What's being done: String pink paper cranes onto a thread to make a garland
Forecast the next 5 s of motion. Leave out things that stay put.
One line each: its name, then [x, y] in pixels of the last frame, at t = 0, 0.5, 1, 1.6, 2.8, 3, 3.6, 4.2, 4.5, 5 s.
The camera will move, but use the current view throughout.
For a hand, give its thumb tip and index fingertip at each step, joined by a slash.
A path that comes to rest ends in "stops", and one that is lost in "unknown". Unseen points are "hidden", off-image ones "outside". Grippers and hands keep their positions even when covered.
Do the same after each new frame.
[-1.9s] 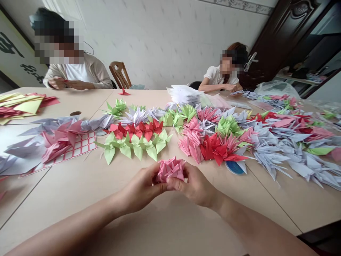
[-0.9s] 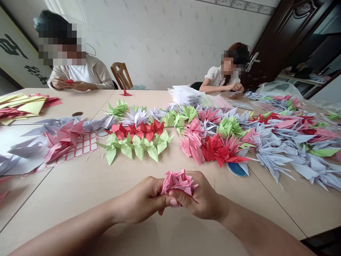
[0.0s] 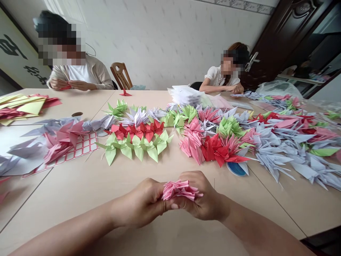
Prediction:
bunch of pink paper cranes on a thread: [181, 191] [179, 186] [176, 180] [167, 161] stops
left hand: [181, 208]/[165, 212] [182, 211]/[171, 215] [176, 198]/[183, 185] [169, 172]/[174, 171] [161, 161]/[170, 161] [160, 159]/[169, 160] [163, 162]/[169, 161] [163, 163]/[169, 163] [164, 164]/[166, 163] [164, 164]/[165, 164]
right hand: [172, 200]/[186, 203] [172, 199]/[172, 210] [171, 189]/[171, 199] [173, 171]/[173, 167] [174, 168]/[176, 169] [177, 168]/[177, 169] [176, 165]/[174, 161] [176, 166]/[174, 166] [175, 165]/[171, 163] [175, 165]/[170, 162]

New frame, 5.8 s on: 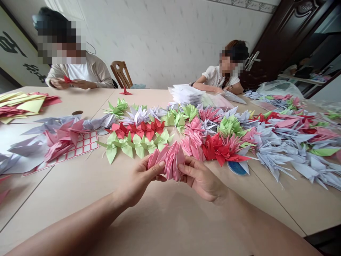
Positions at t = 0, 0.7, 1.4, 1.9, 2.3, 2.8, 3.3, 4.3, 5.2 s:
bunch of pink paper cranes on a thread: [169, 160] [170, 161] [169, 163] [168, 166] [167, 169] [166, 169] [167, 166] stops
left hand: [165, 162]/[168, 162] [166, 164]/[168, 162] [167, 166]/[169, 165] [168, 163]/[167, 167] [167, 163]/[165, 170] [168, 164]/[166, 169] [165, 162]/[169, 164] [163, 159]/[168, 162] [161, 161]/[163, 160]
right hand: [179, 164]/[172, 161] [180, 163]/[173, 160] [178, 166]/[173, 160] [176, 169]/[177, 165] [176, 176]/[180, 169] [176, 177]/[180, 171] [178, 172]/[183, 168] stops

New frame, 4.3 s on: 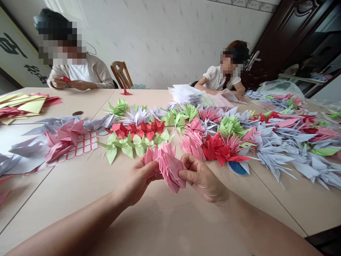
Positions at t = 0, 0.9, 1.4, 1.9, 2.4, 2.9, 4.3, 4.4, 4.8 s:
left hand: [163, 159]/[168, 163] [161, 162]/[163, 160] [160, 167]/[164, 164] [160, 167]/[164, 163] [161, 164]/[163, 162] [162, 163]/[164, 161] [158, 154]/[173, 159] [159, 157]/[174, 160] [168, 164]/[175, 160]
right hand: [179, 173]/[184, 168] [179, 172]/[185, 168] [179, 174]/[184, 168] [180, 174]/[185, 169] [180, 172]/[178, 170] [184, 168]/[179, 167] [178, 165]/[176, 166] [178, 165]/[176, 167] [179, 162]/[177, 162]

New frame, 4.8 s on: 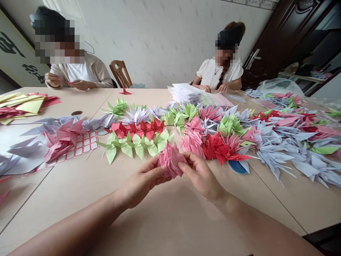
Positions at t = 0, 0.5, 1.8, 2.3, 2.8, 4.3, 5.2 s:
bunch of pink paper cranes on a thread: [170, 161] [175, 161] [171, 172] [170, 174] [173, 175] [171, 176] [171, 177]
left hand: [167, 164]/[174, 159] [166, 164]/[172, 152] [164, 176]/[171, 172] [166, 178]/[169, 178] [166, 177]/[168, 181] [164, 177]/[165, 179] [163, 176]/[163, 179]
right hand: [178, 161]/[177, 161] [181, 163]/[177, 158] [179, 177]/[165, 163] [177, 178]/[164, 165] [174, 178]/[164, 163] [172, 181]/[164, 166] [173, 186]/[165, 168]

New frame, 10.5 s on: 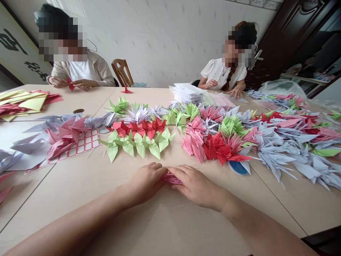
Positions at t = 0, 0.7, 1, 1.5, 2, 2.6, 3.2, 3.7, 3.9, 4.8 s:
bunch of pink paper cranes on a thread: [172, 178] [171, 178] [172, 178] [172, 178] [172, 179] [172, 178] [172, 177] [172, 163] [171, 162] [174, 172]
left hand: [163, 179]/[164, 182] [162, 180]/[164, 181] [162, 180]/[164, 180] [162, 180]/[164, 181] [163, 180]/[166, 180] [165, 178]/[166, 181] [165, 176]/[164, 182] [170, 170]/[168, 173] [170, 168]/[169, 170] [169, 174]/[173, 178]
right hand: [173, 184]/[164, 170] [173, 186]/[165, 170] [173, 186]/[165, 170] [174, 187]/[165, 170] [174, 187]/[165, 170] [173, 183]/[164, 171] [172, 182]/[163, 171] [177, 170]/[174, 147] [188, 156]/[176, 159] [185, 159]/[180, 169]

